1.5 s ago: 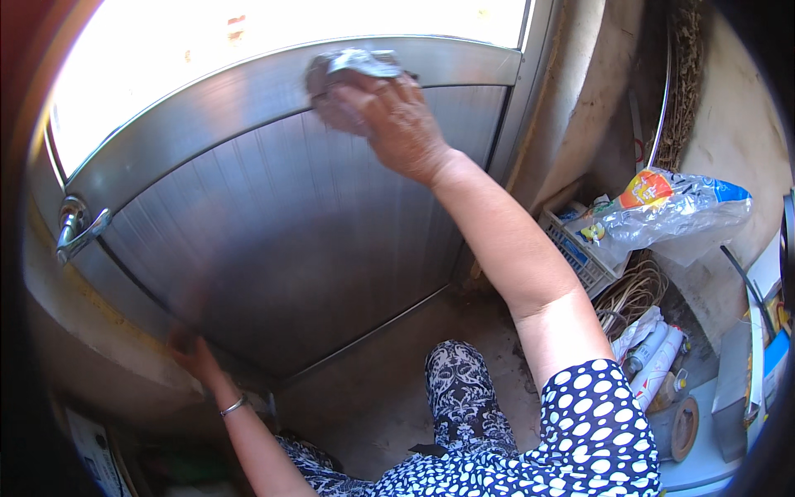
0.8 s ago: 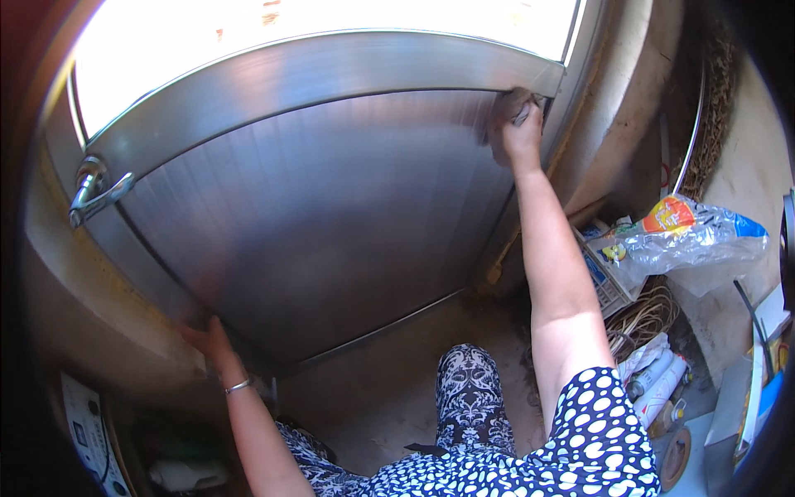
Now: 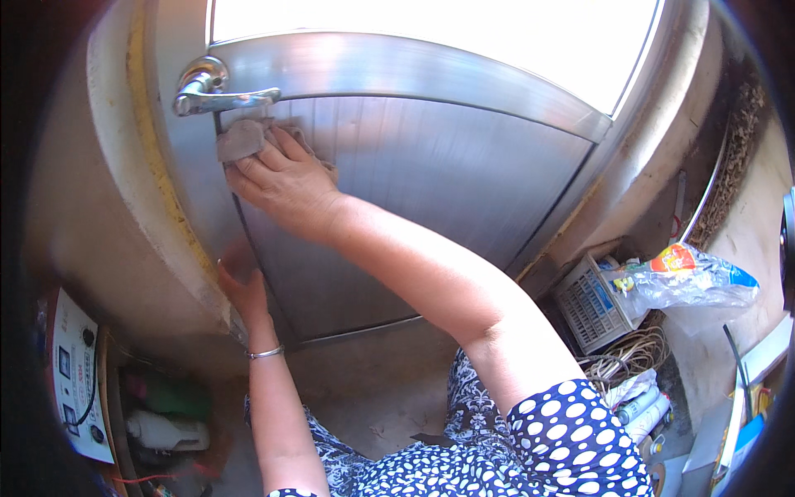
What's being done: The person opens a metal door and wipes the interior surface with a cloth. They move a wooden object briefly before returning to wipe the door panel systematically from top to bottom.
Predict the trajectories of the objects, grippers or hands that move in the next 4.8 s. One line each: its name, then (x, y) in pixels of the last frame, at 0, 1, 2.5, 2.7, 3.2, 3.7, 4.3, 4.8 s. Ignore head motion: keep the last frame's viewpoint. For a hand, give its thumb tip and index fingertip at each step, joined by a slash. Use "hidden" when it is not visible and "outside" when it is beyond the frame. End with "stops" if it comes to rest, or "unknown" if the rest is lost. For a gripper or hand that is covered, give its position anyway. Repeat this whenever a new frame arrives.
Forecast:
gray cleaning cloth: (263, 144) (469, 137) (470, 196) (491, 158) (487, 187) (492, 191) (498, 193) (525, 155)
right hand: (268, 188)/(236, 168) (462, 168)/(479, 133) (470, 212)/(475, 185) (487, 178)/(499, 152) (491, 199)/(496, 177) (493, 208)/(502, 181) (493, 210)/(510, 184) (518, 171)/(531, 147)

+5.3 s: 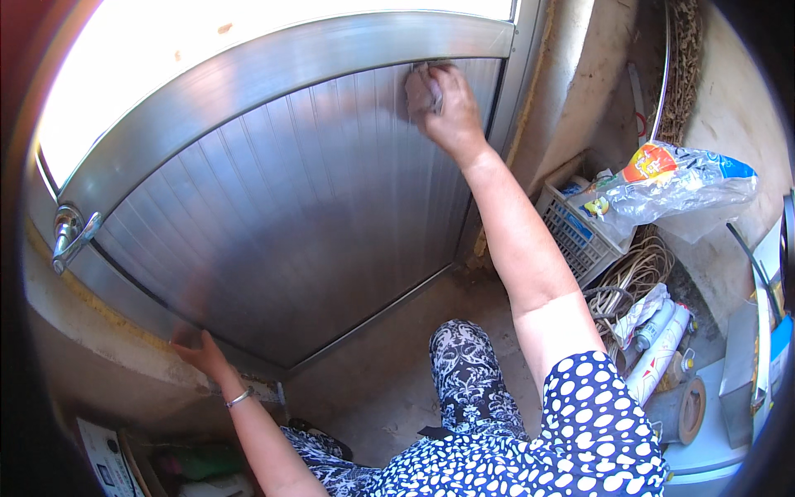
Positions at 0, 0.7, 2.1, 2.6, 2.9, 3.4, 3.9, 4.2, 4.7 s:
gray cleaning cloth: (426, 89) (432, 87) (452, 87) (454, 103) (462, 123) (466, 86) (454, 210) (444, 260) (437, 279)
left hand: (202, 331)/(173, 335) (198, 334)/(170, 341) (199, 334)/(170, 338) (198, 335)/(171, 336) (198, 334)/(168, 340) (193, 333)/(173, 337) (191, 343)/(171, 340) (190, 348)/(170, 347) (187, 349)/(172, 349)
right hand: (422, 119)/(422, 83) (426, 113)/(433, 77) (447, 102)/(459, 72) (453, 112)/(464, 85) (459, 129)/(476, 102) (460, 85)/(476, 65) (447, 211)/(468, 198) (443, 251)/(457, 249) (438, 269)/(447, 269)

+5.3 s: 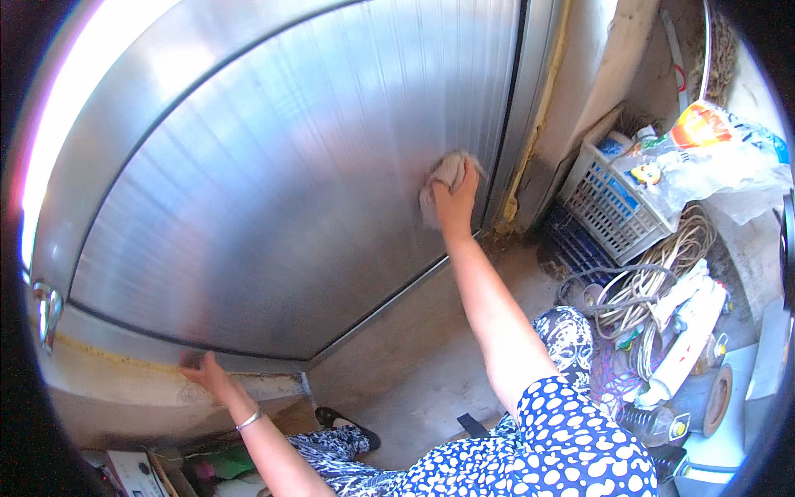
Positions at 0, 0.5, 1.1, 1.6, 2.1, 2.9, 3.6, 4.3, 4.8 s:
gray cleaning cloth: (447, 181) (442, 80) (441, 254) (429, 275) (402, 203) (412, 209) (416, 289) (339, 170) (341, 185)
left hand: (209, 353)/(182, 351) (211, 346)/(182, 348) (207, 354)/(182, 356) (210, 353)/(182, 360) (214, 346)/(182, 352) (217, 340)/(184, 350) (217, 349)/(184, 359) (219, 342)/(189, 349) (221, 338)/(187, 346)
right hand: (440, 181)/(467, 157) (427, 92)/(465, 54) (438, 249)/(455, 241) (429, 263)/(439, 258) (395, 212)/(414, 178) (401, 206)/(436, 180) (419, 276)/(419, 273) (343, 192)/(342, 142) (338, 190)/(356, 152)

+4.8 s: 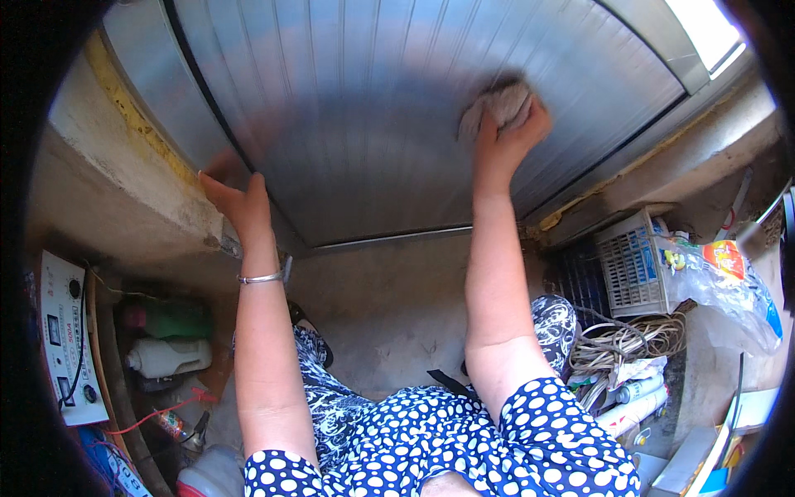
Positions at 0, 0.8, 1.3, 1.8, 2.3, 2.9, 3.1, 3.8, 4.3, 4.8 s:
gray cleaning cloth: (497, 109) (407, 243) (416, 234) (512, 60) outside outside outside (346, 187) (305, 105) (290, 107)
left hand: (255, 174)/(208, 165) (255, 182)/(209, 175) (261, 184)/(212, 172) (264, 177)/(213, 168) (272, 175)/(222, 162) (258, 182)/(221, 162) (255, 184)/(221, 161) (254, 186)/(217, 168) (254, 185)/(216, 163) (251, 187)/(224, 161)
right hand: (489, 111)/(530, 96) (418, 229)/(422, 231) (424, 218)/(431, 218) (499, 73)/(536, 38) (248, 36)/(214, 5) (461, 26)/outside (409, 24)/outside (333, 216)/(317, 208) (306, 150)/(284, 136) (286, 141)/(263, 130)

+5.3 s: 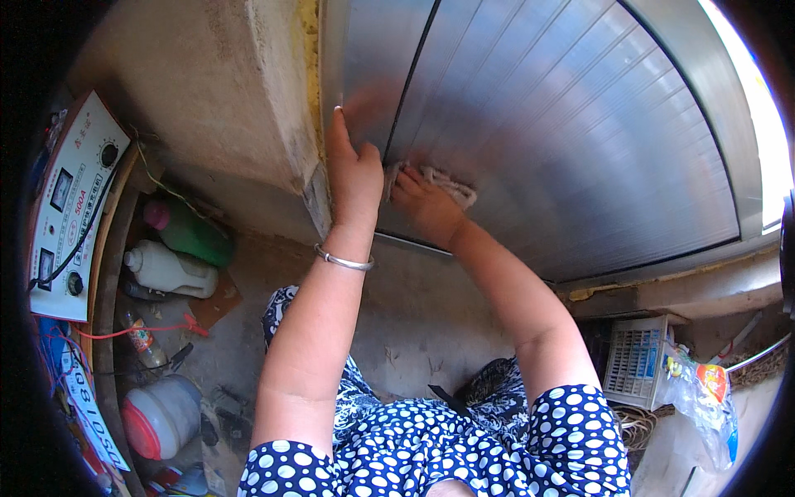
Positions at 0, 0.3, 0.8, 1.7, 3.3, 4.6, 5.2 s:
gray cleaning cloth: (432, 184) (426, 210) (599, 71) (463, 216) (490, 234) (469, 214) (556, 36)
right hand: (406, 209)/(391, 190) (404, 232)/(393, 217) (578, 115)/(560, 72) (440, 234)/(428, 221) (467, 249)/(459, 237) (441, 229)/(433, 215) (541, 69)/(520, 30)

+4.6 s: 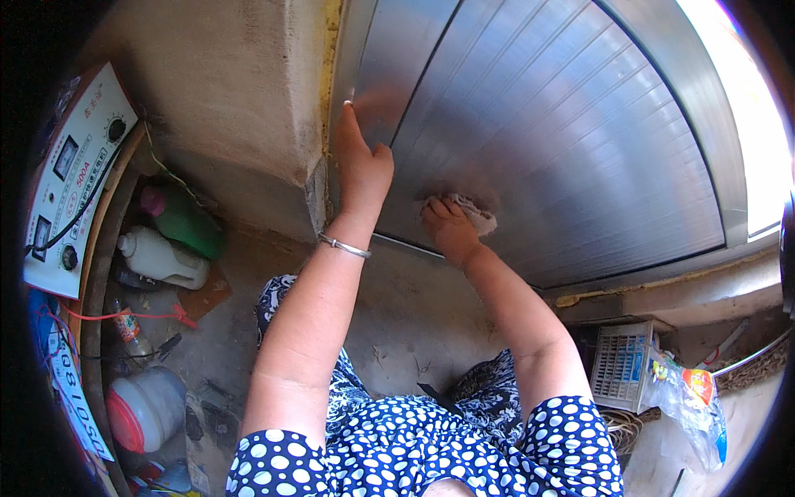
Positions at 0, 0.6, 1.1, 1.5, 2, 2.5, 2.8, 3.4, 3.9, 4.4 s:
gray cleaning cloth: (460, 214) (553, 46) (444, 162) (433, 198) (657, 160) (528, 222) (469, 252) (588, 184) (552, 202) (470, 245)
right hand: (432, 227)/(425, 213) (537, 76)/(521, 40) (410, 188)/(399, 166) (408, 220)/(398, 206) (648, 161)/(673, 144) (512, 230)/(532, 217) (469, 239)/(487, 231) (608, 161)/(621, 165) (566, 184)/(580, 185) (478, 229)/(485, 231)

